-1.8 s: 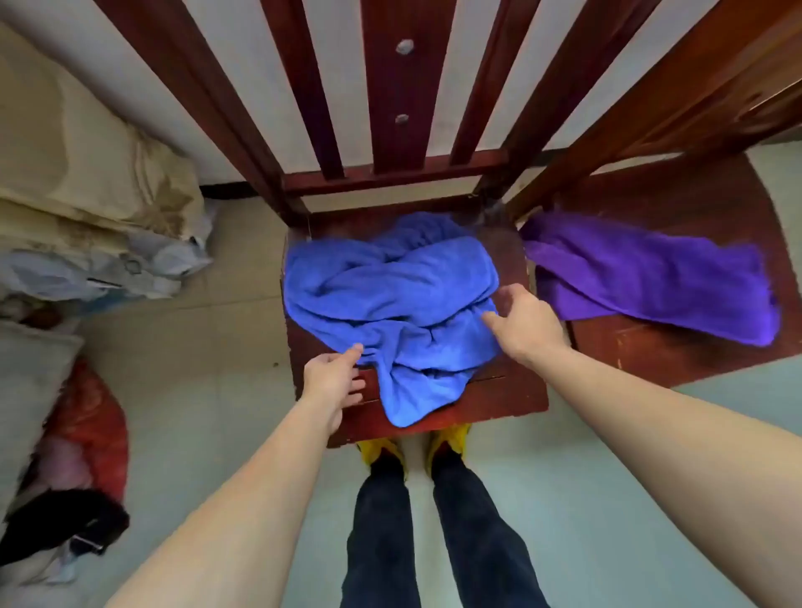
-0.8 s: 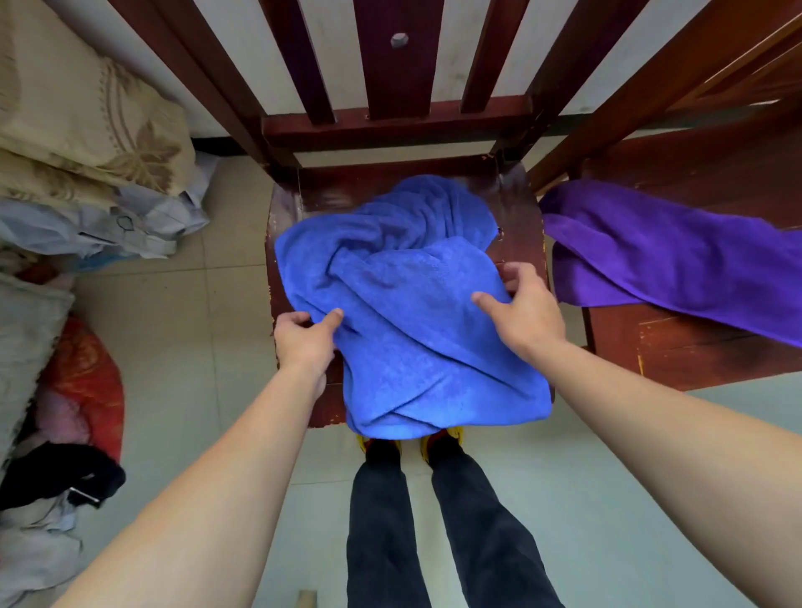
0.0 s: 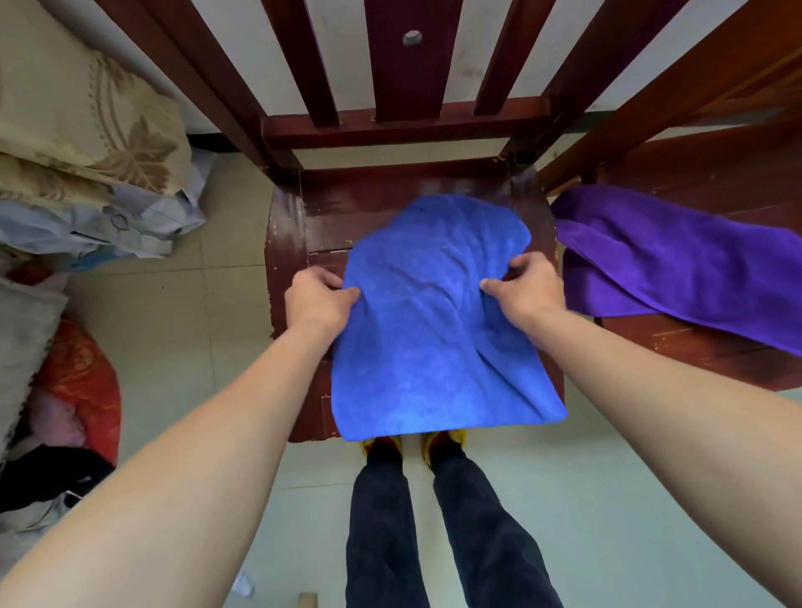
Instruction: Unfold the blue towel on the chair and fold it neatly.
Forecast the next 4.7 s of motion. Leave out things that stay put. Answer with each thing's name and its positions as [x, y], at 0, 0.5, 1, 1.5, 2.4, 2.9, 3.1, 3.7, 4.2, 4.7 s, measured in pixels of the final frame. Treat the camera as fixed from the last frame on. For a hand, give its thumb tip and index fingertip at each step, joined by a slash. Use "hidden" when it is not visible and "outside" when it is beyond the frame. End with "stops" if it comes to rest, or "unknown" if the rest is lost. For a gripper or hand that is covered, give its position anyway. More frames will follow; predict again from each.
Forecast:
blue towel: [439, 326] [456, 347] [447, 340] [433, 310] [428, 308] [418, 315] [413, 321] [412, 316] [412, 319] [410, 325]
left hand: [354, 286]/[340, 284] [383, 343]/[366, 334] [348, 311]/[352, 302] [277, 215]/[294, 188] [329, 391]/[316, 411] [282, 310]/[265, 318] [280, 260]/[269, 269] [312, 405]/[303, 415] [296, 289]/[258, 286] [323, 420]/[321, 431]
right hand: [483, 278]/[506, 265] [536, 303]/[542, 304] [544, 260]/[558, 238] [547, 215]/[523, 187] [560, 363]/[564, 365] [549, 300]/[559, 301] [541, 248]/[543, 241] [523, 378]/[532, 391] [529, 265]/[539, 260] [523, 393]/[535, 407]

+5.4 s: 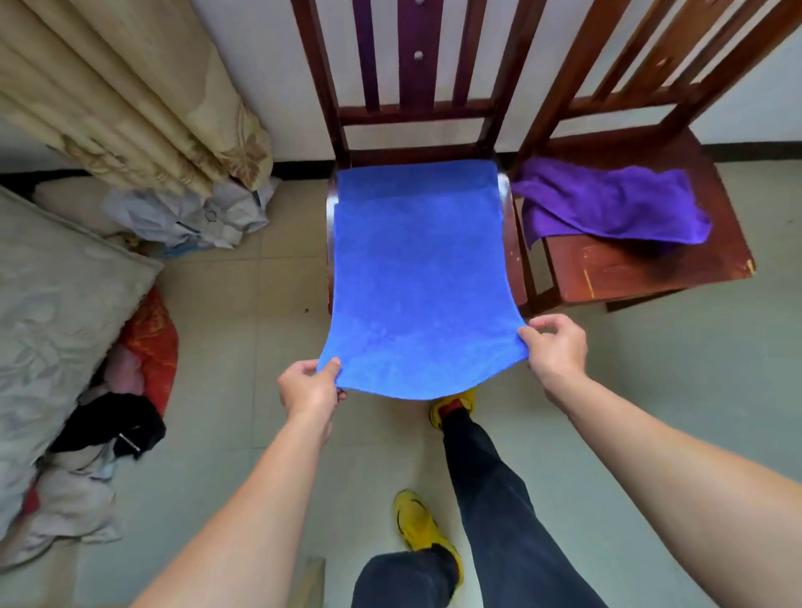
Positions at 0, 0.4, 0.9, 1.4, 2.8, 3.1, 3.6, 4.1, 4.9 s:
blue towel: [421, 282] [424, 338] [424, 309] [433, 227] [421, 236] [419, 235] [423, 231] [424, 234] [430, 242]
left hand: [335, 362]/[329, 366] [326, 462]/[313, 461] [323, 388]/[323, 389] [332, 228]/[335, 215] [352, 222]/[331, 230] [355, 205]/[333, 202] [353, 170]/[338, 168] [366, 290]/[353, 292] [355, 324]/[345, 326]
right hand: [524, 330]/[529, 326] [549, 417]/[554, 423] [555, 343]/[559, 351] [528, 216]/[532, 196] [491, 209]/[511, 218] [492, 195]/[511, 199] [487, 164]/[501, 166] [501, 280]/[511, 284] [518, 304]/[531, 310]

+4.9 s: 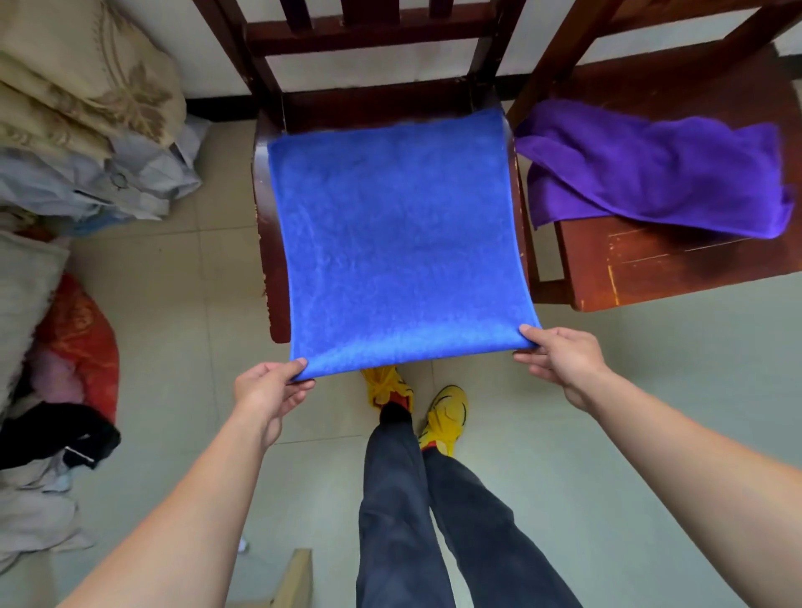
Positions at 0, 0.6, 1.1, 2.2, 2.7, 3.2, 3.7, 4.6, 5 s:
blue towel: [401, 244] [395, 202] [395, 197] [396, 198] [407, 198] [406, 187] [323, 192] [335, 191] [345, 192]
left hand: [304, 363]/[289, 370] [250, 234]/[254, 230] [269, 147]/[277, 152] [324, 257]/[318, 249] [399, 249]/[396, 151] [378, 211]/[351, 136] [222, 242]/[215, 240] [314, 251]/[303, 160] [322, 225]/[309, 161]
right hand: [521, 328]/[538, 339] [550, 193]/[545, 197] [508, 122]/[505, 122] [511, 219]/[514, 225] [481, 191]/[493, 194] [478, 175]/[478, 161] [309, 187]/[325, 162] [358, 165]/[352, 159] [394, 212]/[401, 207]

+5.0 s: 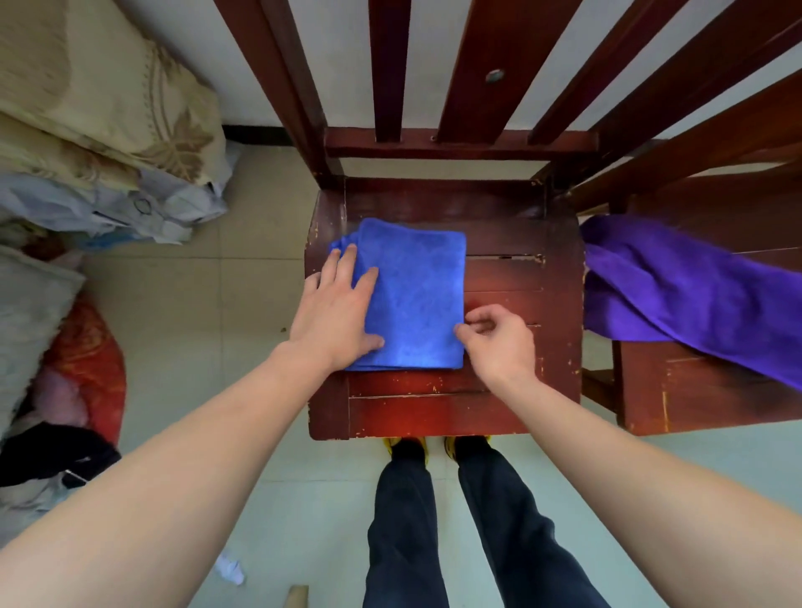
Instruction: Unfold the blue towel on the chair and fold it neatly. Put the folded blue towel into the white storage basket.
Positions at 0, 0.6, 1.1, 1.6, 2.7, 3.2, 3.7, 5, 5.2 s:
blue towel: [407, 298] [466, 308] [439, 323] [445, 314] outside hidden hidden hidden hidden
left hand: [381, 334]/[372, 261] [439, 217]/[420, 255] [380, 304]/[387, 274] [387, 303]/[409, 277] outside outside unknown
right hand: [456, 326]/[464, 319] [504, 325]/[507, 297] [460, 378]/[457, 364] [443, 379]/[443, 360] outside outside outside outside outside

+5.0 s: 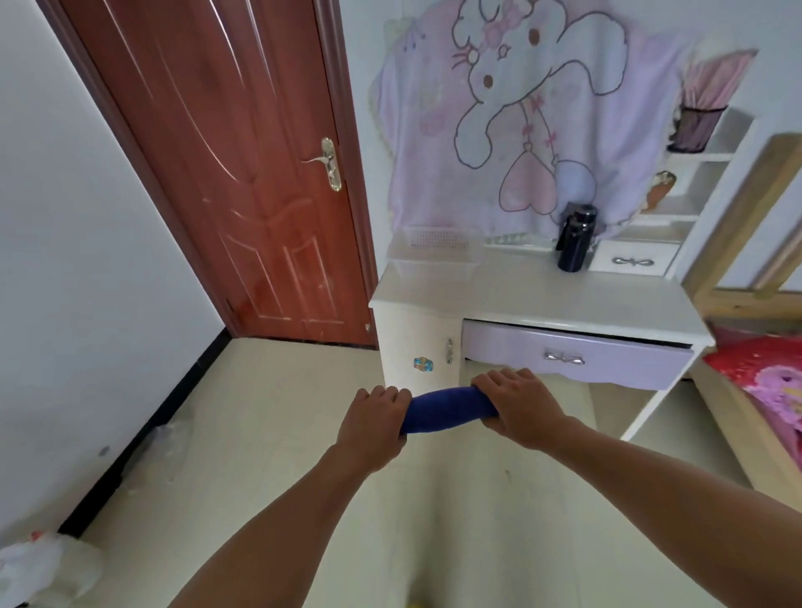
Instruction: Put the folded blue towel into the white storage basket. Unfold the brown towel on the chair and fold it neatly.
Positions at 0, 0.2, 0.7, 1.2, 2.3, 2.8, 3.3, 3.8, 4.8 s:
blue towel: [445, 409] [438, 327] [433, 236] [415, 223] [409, 245] [410, 235] [406, 233] hidden hidden
left hand: [403, 422]/[405, 405] [403, 343]/[406, 329] [416, 265]/[414, 255] [415, 240]/[405, 241] [420, 243]/[416, 267] [391, 258]/[386, 262] [301, 389]/[288, 395] outside unknown
right hand: [490, 424]/[483, 399] [477, 353]/[473, 331] [453, 252]/[450, 242] [432, 222]/[429, 224] [425, 256]/[411, 247] [407, 231]/[400, 232] [301, 323]/[286, 330] outside outside

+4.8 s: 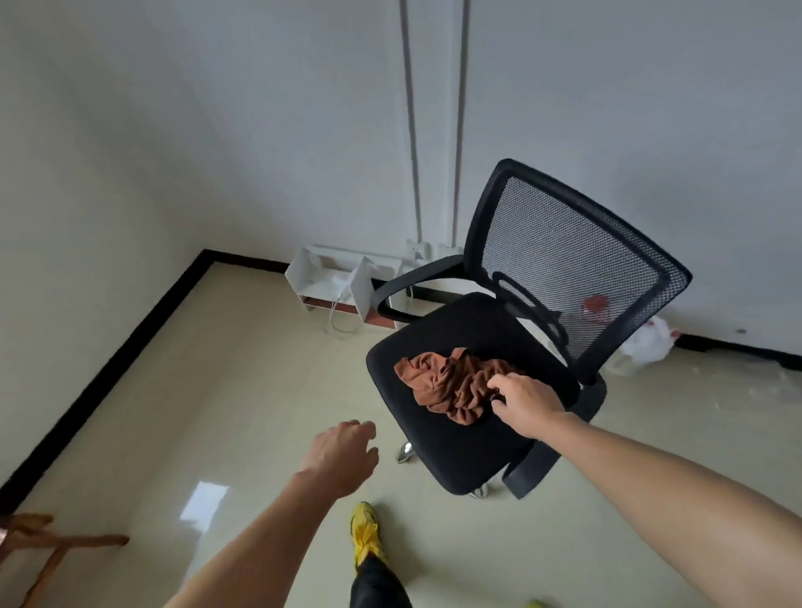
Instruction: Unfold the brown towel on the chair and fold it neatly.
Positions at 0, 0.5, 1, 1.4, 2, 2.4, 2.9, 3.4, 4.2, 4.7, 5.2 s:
brown towel: [451, 382] [451, 382] [462, 384] [452, 393] [448, 381] [467, 387] [454, 394] [461, 378] [466, 380] [466, 371] [467, 367]
left hand: [377, 438]/[377, 424] [393, 354]/[397, 355] [458, 346]/[448, 347] [448, 326]/[448, 331] [425, 347]/[424, 343] [474, 342]/[468, 341] [430, 343]/[430, 343] [466, 324]/[464, 324] [434, 341]/[420, 337] [450, 314]/[442, 322] [435, 321]/[438, 321]
right hand: [492, 398]/[487, 383] [472, 395]/[482, 388] [511, 367]/[527, 382] [500, 407]/[494, 411] [500, 391]/[505, 393] [508, 388]/[519, 411] [479, 420]/[487, 427] [520, 374]/[527, 381] [477, 391]/[472, 400] [532, 388]/[521, 396] [524, 384]/[519, 389]

